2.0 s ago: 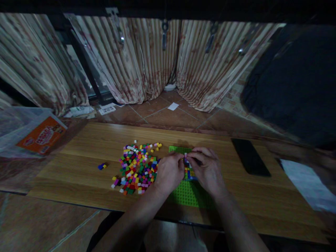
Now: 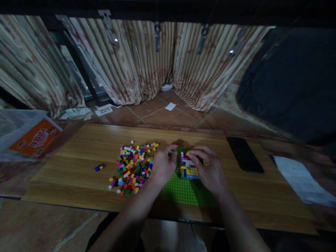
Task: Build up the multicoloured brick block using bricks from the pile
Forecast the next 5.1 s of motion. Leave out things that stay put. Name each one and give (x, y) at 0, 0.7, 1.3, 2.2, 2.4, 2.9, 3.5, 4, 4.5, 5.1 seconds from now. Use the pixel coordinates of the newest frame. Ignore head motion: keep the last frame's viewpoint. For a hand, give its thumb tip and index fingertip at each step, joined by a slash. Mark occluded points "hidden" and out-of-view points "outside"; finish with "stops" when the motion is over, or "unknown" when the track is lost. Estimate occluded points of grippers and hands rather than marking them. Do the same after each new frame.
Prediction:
small pink brick: hidden hidden hidden hidden hidden hidden hidden (176, 153) (188, 151) (191, 151)
small yellow brick: hidden hidden hidden hidden hidden (166, 150) (171, 160) (177, 156) (184, 150) hidden
left hand: (176, 152)/(179, 147) (180, 154)/(185, 152) (183, 153)/(186, 153) (157, 145)/(158, 140) (156, 149)/(159, 146) (164, 146)/(168, 147) (172, 165)/(173, 162) (178, 154)/(180, 150) (189, 155)/(187, 153) (181, 150)/(181, 151)

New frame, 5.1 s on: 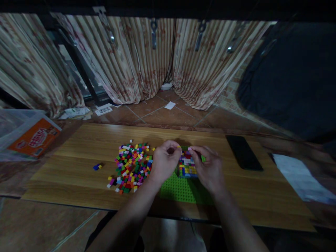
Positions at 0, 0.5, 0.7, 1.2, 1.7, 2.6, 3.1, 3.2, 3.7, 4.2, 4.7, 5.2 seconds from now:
small pink brick: (190, 149) (187, 155) (186, 155) hidden hidden hidden hidden hidden hidden hidden hidden hidden
left hand: (180, 149)/(180, 150) (178, 150)/(180, 151) (179, 152)/(182, 153) (180, 152)/(181, 154) (180, 152)/(182, 153) (179, 151)/(182, 151) (184, 153)/(186, 150) (185, 153)/(187, 151) (179, 153)/(182, 150) stops
right hand: (191, 151)/(188, 151) (188, 157)/(186, 157) (187, 155)/(186, 156) (188, 153)/(187, 155) (186, 151)/(185, 153) (189, 151)/(184, 150) (185, 153)/(183, 152) (186, 153)/(183, 152) (191, 155)/(189, 156) (189, 153)/(190, 154) stops

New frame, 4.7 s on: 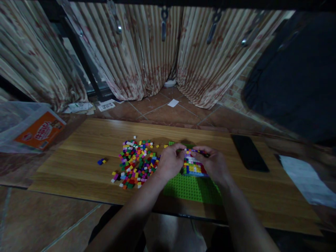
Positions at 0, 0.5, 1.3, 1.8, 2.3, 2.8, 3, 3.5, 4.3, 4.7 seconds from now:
left hand: (184, 152)/(188, 151) (184, 151)/(187, 150) (186, 151)/(188, 150) (186, 151)/(189, 151) (183, 148)/(188, 150) (183, 149)/(189, 149) (183, 149)/(190, 151) (154, 153)/(161, 151) (156, 153)/(162, 151) (180, 154)/(182, 149)
right hand: (191, 152)/(192, 150) (191, 152)/(191, 150) (190, 150)/(190, 150) (190, 150)/(189, 150) (189, 148)/(189, 151) (189, 149)/(189, 151) (189, 149)/(190, 151) (189, 150)/(189, 152) (190, 149)/(189, 151) (189, 153)/(185, 147)

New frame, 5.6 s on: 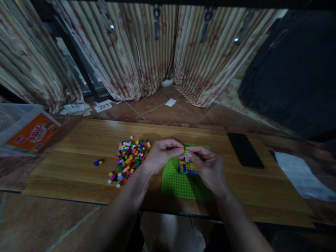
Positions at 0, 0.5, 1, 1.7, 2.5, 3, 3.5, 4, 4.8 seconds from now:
small lime green brick: (186, 152) (194, 149) (194, 151) hidden hidden hidden hidden hidden hidden
small yellow brick: hidden hidden hidden hidden hidden (184, 150) (203, 145) (210, 142) (203, 150)
left hand: (186, 151)/(184, 150) (181, 149)/(180, 149) (180, 150)/(180, 150) (181, 152)/(181, 152) (183, 151)/(183, 150) (186, 151)/(184, 150) (183, 148)/(180, 146) (179, 149)/(180, 147) (180, 150)/(181, 149)
right hand: (186, 154)/(185, 151) (196, 152)/(193, 149) (193, 153)/(193, 150) (191, 153)/(193, 146) (196, 148)/(197, 142) (185, 153)/(181, 149) (200, 148)/(201, 145) (208, 144)/(209, 144) (204, 152)/(200, 150)

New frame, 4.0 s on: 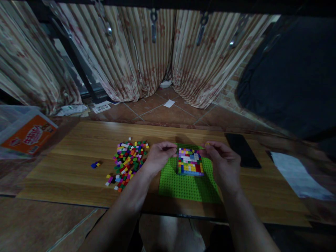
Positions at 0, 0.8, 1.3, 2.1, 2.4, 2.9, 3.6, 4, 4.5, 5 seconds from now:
small yellow brick: (208, 143) (201, 151) (194, 151) hidden hidden hidden hidden hidden hidden hidden
left hand: (178, 150)/(179, 148) (178, 151)/(180, 150) (178, 152)/(180, 151) (177, 152)/(180, 150) (176, 152)/(179, 150) (179, 153)/(181, 150) (185, 155)/(184, 150) (189, 155)/(187, 150) stops
right hand: (205, 145)/(207, 145) (202, 153)/(198, 151) (197, 155)/(192, 156) (200, 149)/(199, 147) (194, 148)/(193, 148) (192, 149)/(190, 151) (191, 154)/(186, 149) (188, 155)/(181, 152) stops

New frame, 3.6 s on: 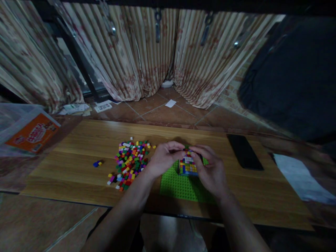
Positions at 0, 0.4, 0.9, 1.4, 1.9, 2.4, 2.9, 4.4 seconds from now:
right hand: (193, 154)/(188, 149) (189, 156)/(182, 152) (188, 156)/(182, 152) (187, 156)/(182, 154) (187, 157)/(182, 155) (188, 157)/(183, 156) (203, 152)/(201, 152) (196, 155)/(199, 148)

